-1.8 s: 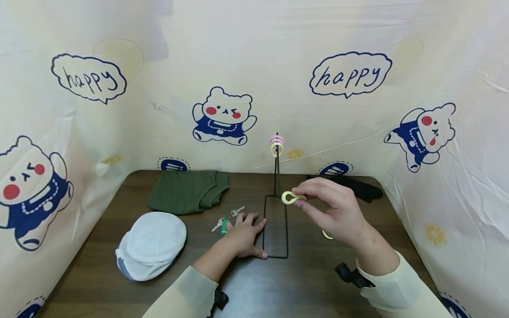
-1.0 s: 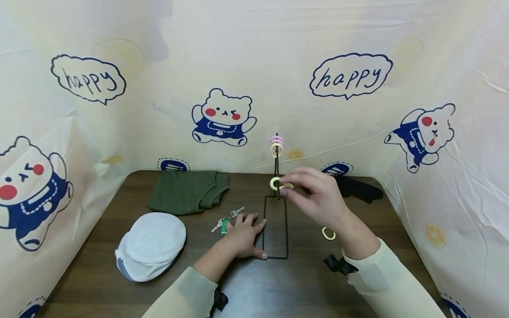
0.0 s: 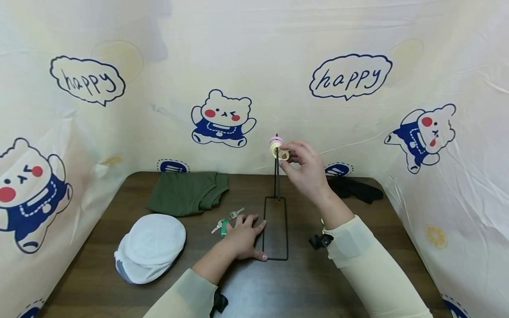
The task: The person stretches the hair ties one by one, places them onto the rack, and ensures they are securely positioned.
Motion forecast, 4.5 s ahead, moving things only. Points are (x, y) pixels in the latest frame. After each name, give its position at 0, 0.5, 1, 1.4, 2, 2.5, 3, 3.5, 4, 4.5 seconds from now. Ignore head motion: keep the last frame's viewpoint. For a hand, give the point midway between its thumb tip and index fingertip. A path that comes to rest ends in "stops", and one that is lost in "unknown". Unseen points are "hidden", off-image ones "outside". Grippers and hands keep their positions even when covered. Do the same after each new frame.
yellow hair tie: (328, 234) (328, 234) (328, 234) (328, 234) (328, 234) (328, 234) (328, 234) (328, 233) (326, 231) (320, 227)
right hand: (272, 156) (278, 160) (287, 172) (298, 183) (310, 204) (316, 219) (319, 232) (323, 235) (323, 232) (315, 229)

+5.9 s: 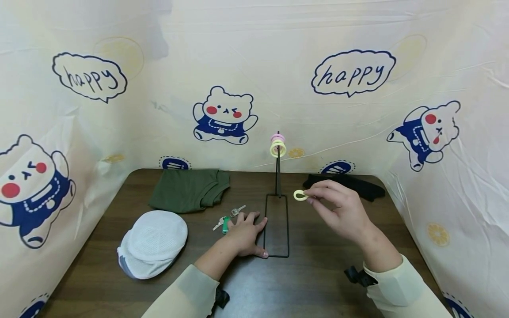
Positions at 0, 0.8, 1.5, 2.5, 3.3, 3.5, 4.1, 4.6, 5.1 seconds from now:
yellow hair tie: (301, 195) (287, 198) (282, 187) (280, 152) stops
right hand: (298, 199) (287, 200) (281, 192) (276, 161) (292, 176) (298, 181) (309, 197) (316, 208) (321, 216)

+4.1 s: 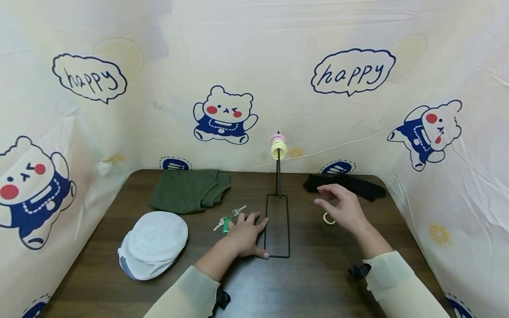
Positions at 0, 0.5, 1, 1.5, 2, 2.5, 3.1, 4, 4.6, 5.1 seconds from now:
yellow hair tie: (329, 218) (329, 218) (329, 218) (329, 219) (324, 217) (319, 211) (311, 204) (294, 202) (286, 199) (284, 190)
right hand: (309, 197) (317, 208) (322, 217) (323, 219) (319, 216) (314, 211) (307, 205) (291, 205) (284, 201) (282, 195)

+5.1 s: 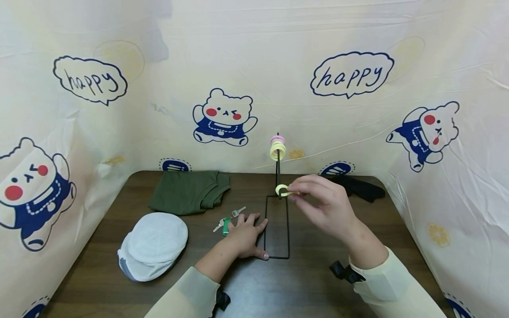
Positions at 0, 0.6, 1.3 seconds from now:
yellow hair tie: (283, 191) (281, 169) (278, 156)
right hand: (281, 196) (276, 177) (276, 166)

